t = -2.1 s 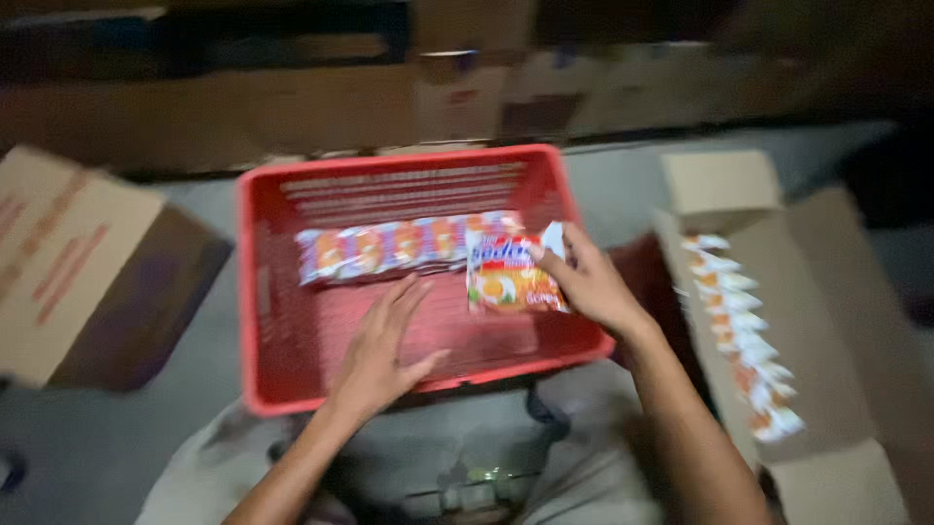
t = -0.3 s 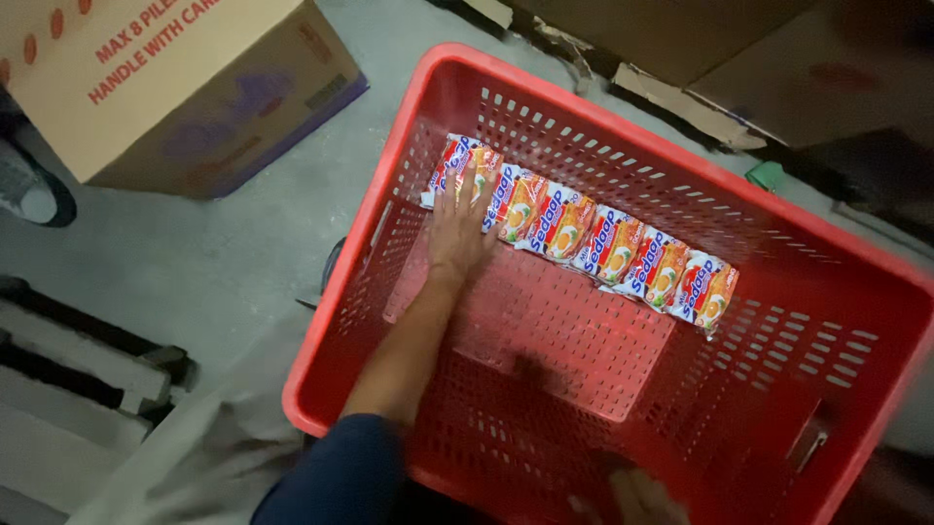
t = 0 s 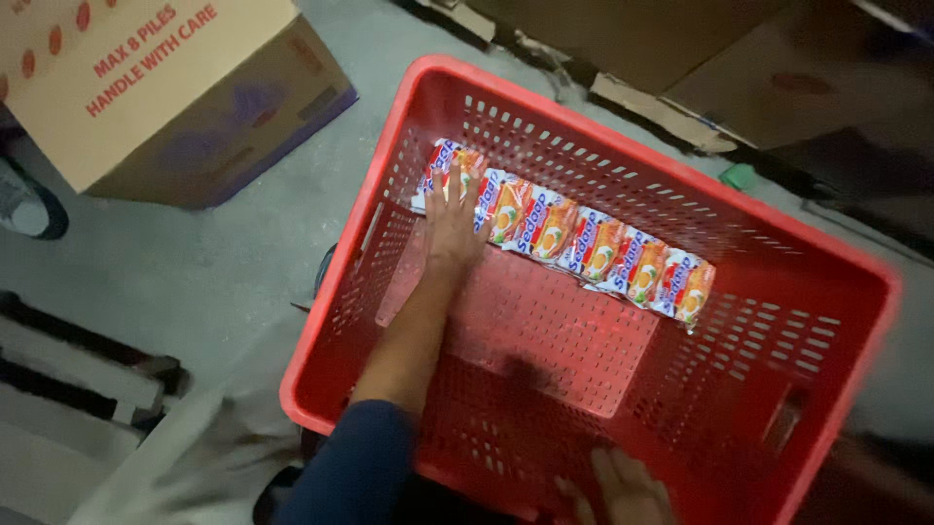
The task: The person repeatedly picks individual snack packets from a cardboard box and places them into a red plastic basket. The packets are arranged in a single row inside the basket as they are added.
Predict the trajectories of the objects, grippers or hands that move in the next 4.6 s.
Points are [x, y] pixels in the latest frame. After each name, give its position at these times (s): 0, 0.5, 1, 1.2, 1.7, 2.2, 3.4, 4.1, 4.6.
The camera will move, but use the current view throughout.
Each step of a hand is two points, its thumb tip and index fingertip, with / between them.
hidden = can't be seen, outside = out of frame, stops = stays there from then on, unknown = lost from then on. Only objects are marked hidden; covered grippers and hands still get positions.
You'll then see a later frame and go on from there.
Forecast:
Sedaap noodle packet: hidden hidden outside outside outside outside [504, 272] [499, 196] [504, 199]
left hand: [492, 219]/[475, 170] [468, 324]/[509, 292] [548, 461]/[544, 429] [529, 430]/[532, 412] [548, 456]/[547, 440] [573, 513]/[589, 476] [513, 305]/[513, 264] [524, 226]/[508, 182] [526, 251]/[511, 201]
right hand: [562, 481]/[590, 448] outside outside outside outside outside [600, 433]/[617, 399] [587, 450]/[607, 405] [582, 459]/[606, 412]

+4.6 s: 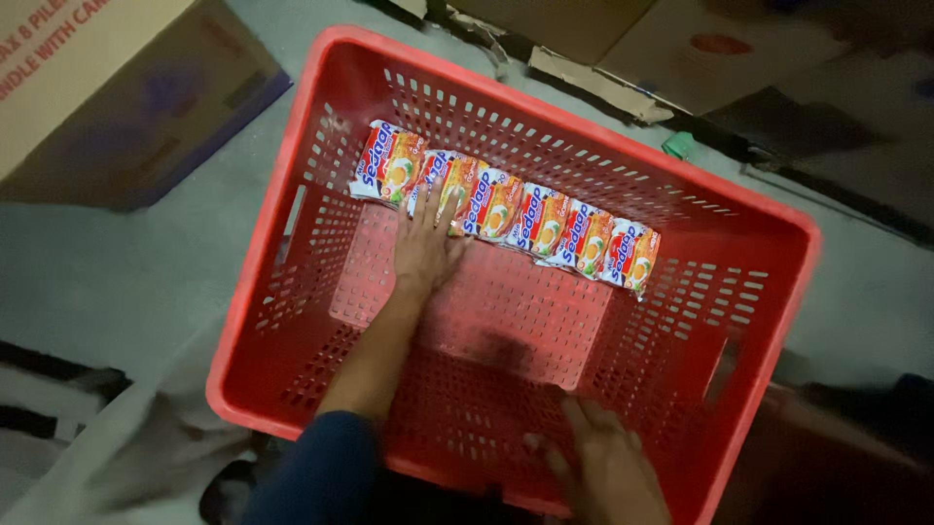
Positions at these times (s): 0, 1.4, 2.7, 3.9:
Sedaap noodle packet: hidden [870, 489] outside [525, 405]
left hand: [475, 238]/[455, 188] [585, 470]/[595, 449] [571, 444]/[575, 426] outside/[508, 417]
right hand: [531, 443]/[555, 394] outside outside [557, 428]/[555, 409]

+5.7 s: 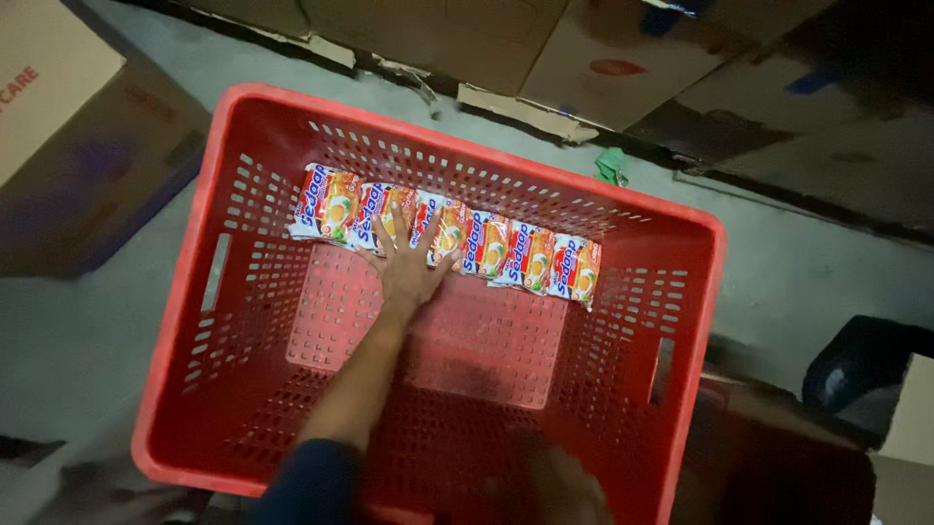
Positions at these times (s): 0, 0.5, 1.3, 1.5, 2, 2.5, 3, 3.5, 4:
Sedaap noodle packet: hidden hidden [871, 489] [871, 489] [826, 450] [871, 480] outside outside [582, 482]
left hand: [454, 256]/[438, 214] [447, 264]/[432, 222] outside/[587, 479] outside/[587, 477] [581, 509]/[568, 450] outside/[583, 467] outside/[597, 493] outside outside/[591, 464]

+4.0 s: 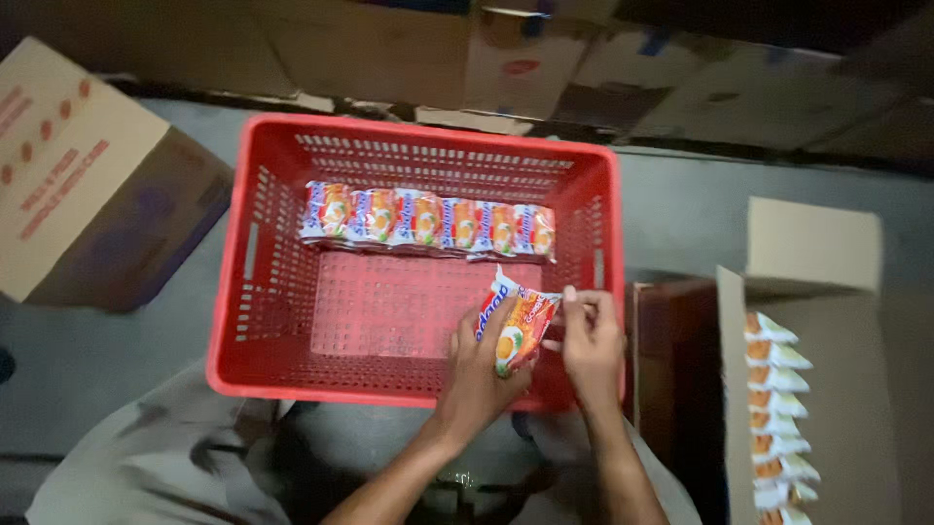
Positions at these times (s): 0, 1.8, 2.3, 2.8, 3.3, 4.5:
Sedaap noodle packet: [514, 321] [458, 219] stops
Sedaap noodle packet: hidden hidden hidden hidden [870, 356] [710, 319]
left hand: [528, 367]/[512, 298] [481, 246]/[472, 212] [469, 238]/[467, 211] [460, 234]/[445, 210] [555, 351]/[540, 313] [578, 394]/[569, 359]

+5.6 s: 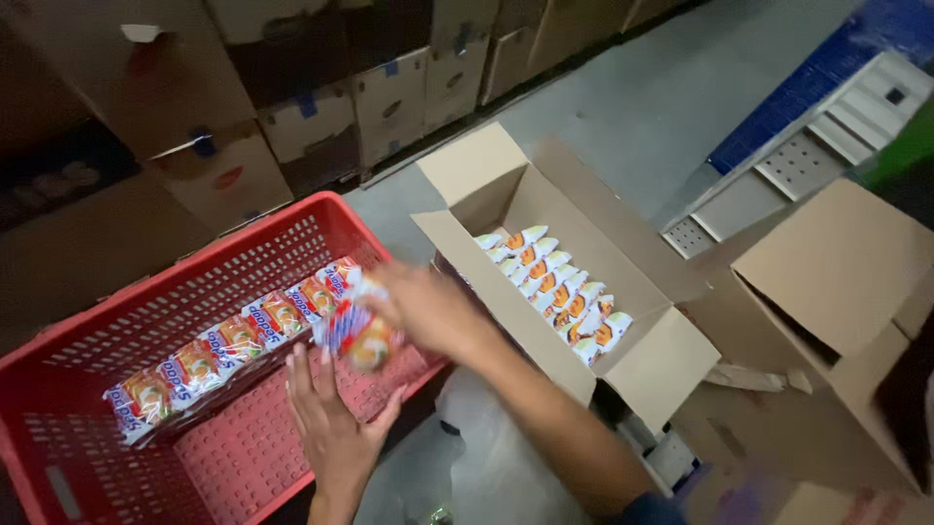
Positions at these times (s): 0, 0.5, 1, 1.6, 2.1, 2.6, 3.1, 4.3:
Sedaap noodle packet: [358, 330] [341, 359] [321, 309] [302, 298] [300, 297] [307, 299] stops
left hand: [401, 389]/[324, 353] [365, 384]/[311, 345] [338, 311]/[307, 300] [318, 281]/[288, 282] [343, 299]/[309, 278] [335, 322]/[306, 288] [320, 338]/[288, 304] [372, 348]/[354, 320]
right hand: [362, 298]/[367, 282] [348, 320]/[355, 323] [350, 309]/[354, 296] [346, 318]/[357, 305] [346, 323]/[360, 309] [339, 325]/[346, 302] [342, 328]/[347, 306] [352, 319]/[351, 301]

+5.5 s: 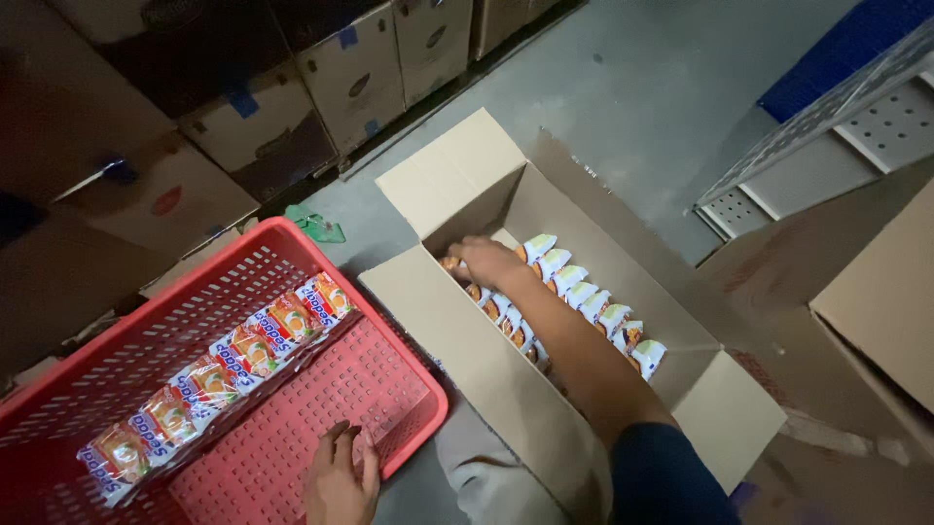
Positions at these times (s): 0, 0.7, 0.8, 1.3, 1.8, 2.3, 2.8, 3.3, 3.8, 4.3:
Sedaap noodle packet: [458, 267] [474, 243] [485, 220] [265, 422] [276, 469] [280, 397] [310, 305] [316, 305] [310, 302] [303, 306]
left hand: [365, 441]/[359, 429] [363, 450]/[354, 434] [362, 455]/[353, 435] outside [319, 503]/[248, 492] [328, 409]/[284, 378] [343, 305]/[305, 298] [336, 335]/[327, 303] [323, 322]/[318, 289] [339, 340]/[314, 304]
right hand: [454, 273]/[457, 263] [482, 248]/[478, 223] [497, 240]/[497, 211] [228, 453]/[235, 390] [250, 461]/[256, 432] [264, 384]/[274, 358] [276, 413]/[284, 398] [300, 420]/[302, 395] [297, 423]/[300, 397] [273, 445]/[277, 416]

